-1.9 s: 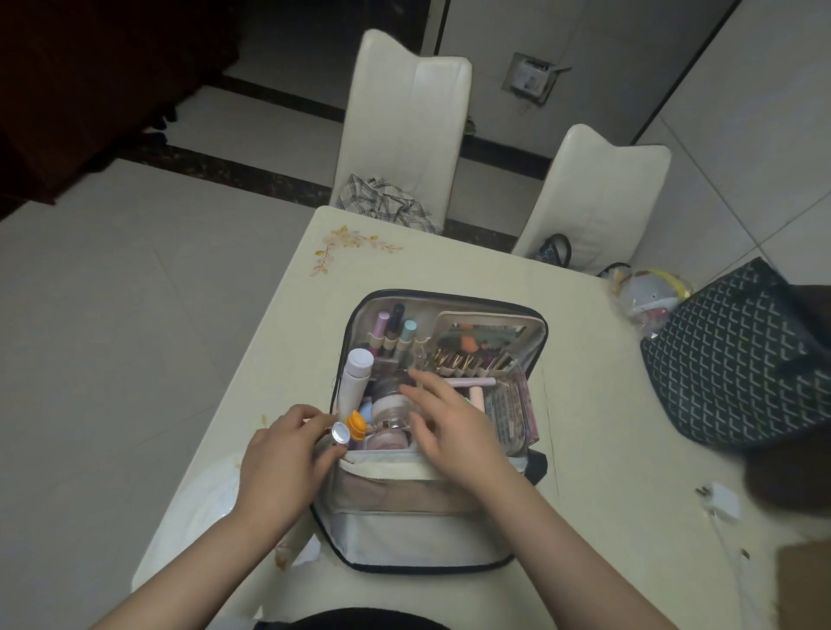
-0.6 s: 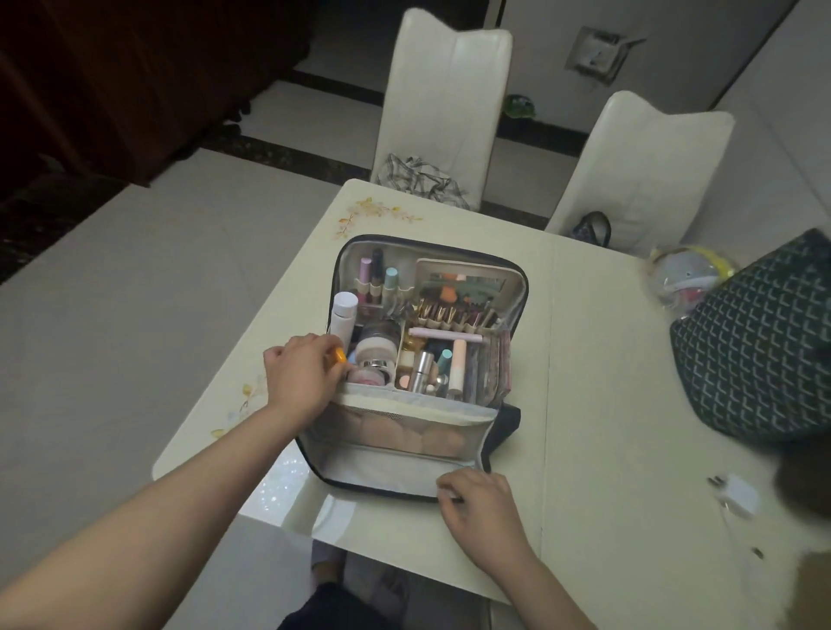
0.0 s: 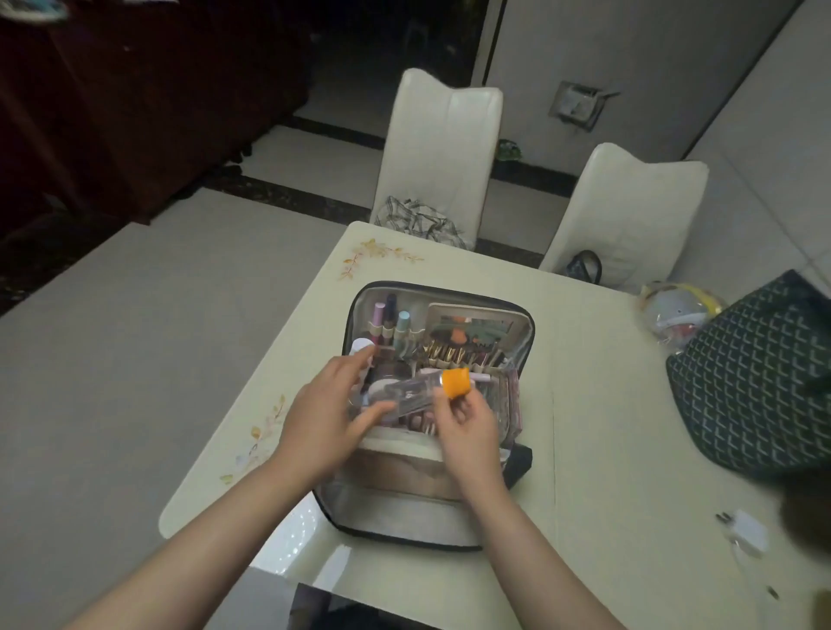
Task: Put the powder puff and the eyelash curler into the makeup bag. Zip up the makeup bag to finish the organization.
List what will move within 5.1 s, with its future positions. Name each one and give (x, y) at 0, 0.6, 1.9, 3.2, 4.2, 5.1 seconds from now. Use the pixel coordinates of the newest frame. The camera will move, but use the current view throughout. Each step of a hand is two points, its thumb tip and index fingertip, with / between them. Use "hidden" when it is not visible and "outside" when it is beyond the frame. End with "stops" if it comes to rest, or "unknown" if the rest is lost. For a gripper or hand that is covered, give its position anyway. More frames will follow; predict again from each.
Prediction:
black makeup bag: (426, 416) (426, 416) (423, 425) (438, 365) (425, 390) (396, 401)
clear tube with orange cap: (418, 394) (451, 382) (454, 383) hidden hidden hidden
left hand: (391, 404)/(378, 359) (350, 415)/(341, 411) (368, 549)/(355, 535) (475, 317)/(465, 312) (505, 408)/(479, 404) (521, 421)/(520, 412)
right hand: (434, 392)/(430, 387) (473, 370)/(473, 397) (487, 583)/(492, 585) (517, 307)/(507, 322) (546, 398)/(544, 388) (471, 468)/(479, 490)

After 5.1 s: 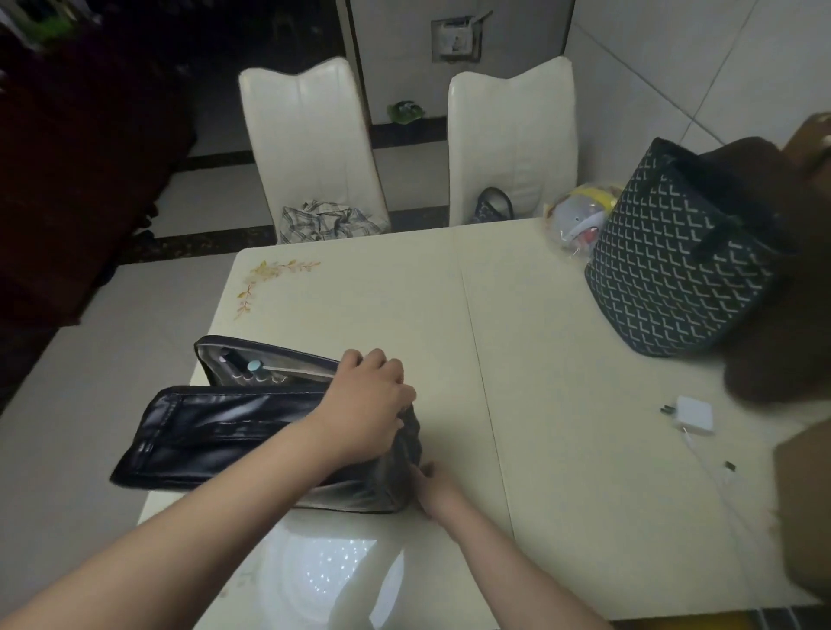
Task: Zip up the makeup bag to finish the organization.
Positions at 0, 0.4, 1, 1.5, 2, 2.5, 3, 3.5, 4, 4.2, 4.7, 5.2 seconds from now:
black makeup bag: (279, 435) (259, 434) (260, 441) (258, 443) (244, 443) (229, 442) (227, 439) (221, 436) (238, 438) (233, 437) (252, 412) (237, 405)
left hand: (399, 411)/(401, 400) (367, 439)/(361, 429) (379, 445)/(386, 436) (375, 458)/(365, 428) (285, 392)/(287, 394) (246, 382)/(253, 379) (189, 371)/(206, 376) (170, 360)/(197, 376) (203, 368)/(205, 382) (195, 365)/(193, 381) (194, 379)/(201, 390) (210, 457)/(226, 445)
right hand: (403, 462)/(415, 481) (390, 500)/(398, 504) (407, 498)/(404, 517) (400, 435)/(387, 454) (361, 382)/(352, 420) (301, 346)/(311, 380) (244, 338)/(260, 367) (190, 333)/(214, 354) (246, 373)/(289, 358) (251, 363)/(278, 363) (262, 336)/(271, 329) (147, 425)/(167, 403)

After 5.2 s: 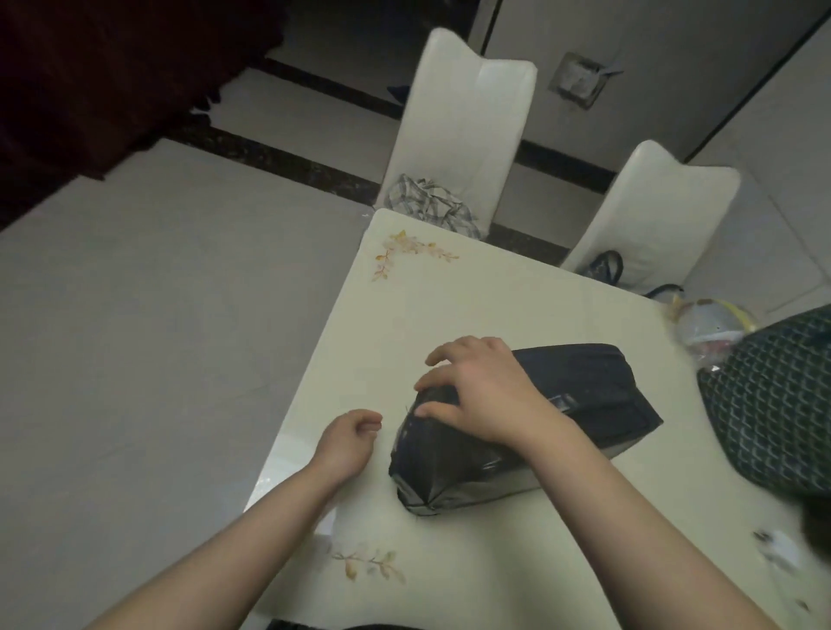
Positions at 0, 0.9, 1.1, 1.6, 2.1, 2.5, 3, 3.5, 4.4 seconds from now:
black makeup bag: (519, 426) (515, 428) (514, 429) (514, 432) (515, 433) (524, 439) (547, 436) (559, 441) (607, 443)
left hand: (368, 433)/(381, 424) (391, 485)/(388, 490) (399, 482)/(404, 494) (378, 464)/(384, 489) (411, 385)/(417, 411) (457, 357)/(456, 384) (481, 349)/(476, 377) (547, 458)/(490, 368) (572, 406)/(541, 379)
right hand: (408, 405)/(409, 383) (409, 408)/(423, 399) (415, 411)/(432, 404) (434, 406)/(424, 361) (434, 407)/(452, 339) (477, 402)/(489, 339) (501, 396)/(488, 342) (587, 411)/(570, 340) (674, 452)/(686, 444)

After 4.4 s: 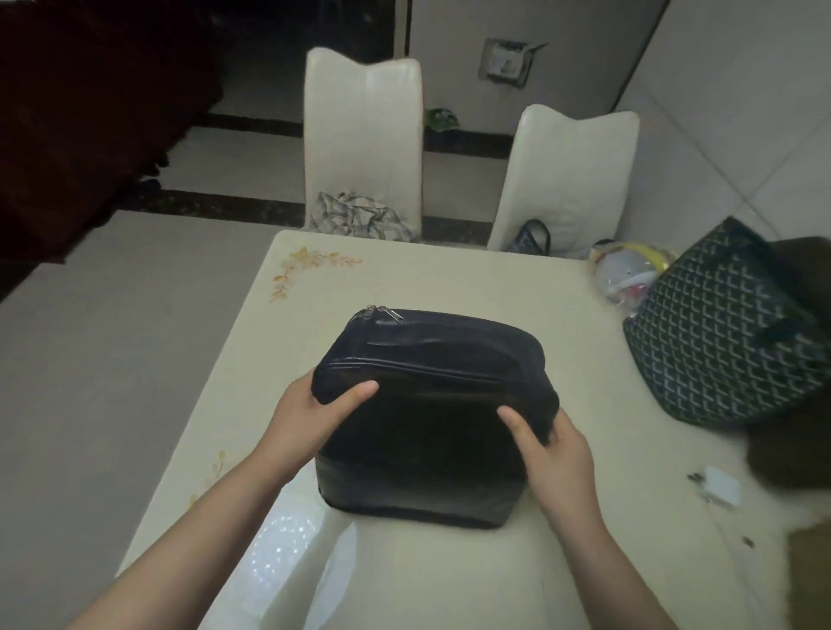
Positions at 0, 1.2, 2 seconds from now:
black makeup bag: (431, 416) (436, 393) (432, 406)
left hand: (377, 385)/(366, 364) (409, 395)/(365, 342) (406, 345)/(397, 326)
right hand: (499, 411)/(510, 401) (483, 402)/(504, 393) (521, 383)/(532, 357)

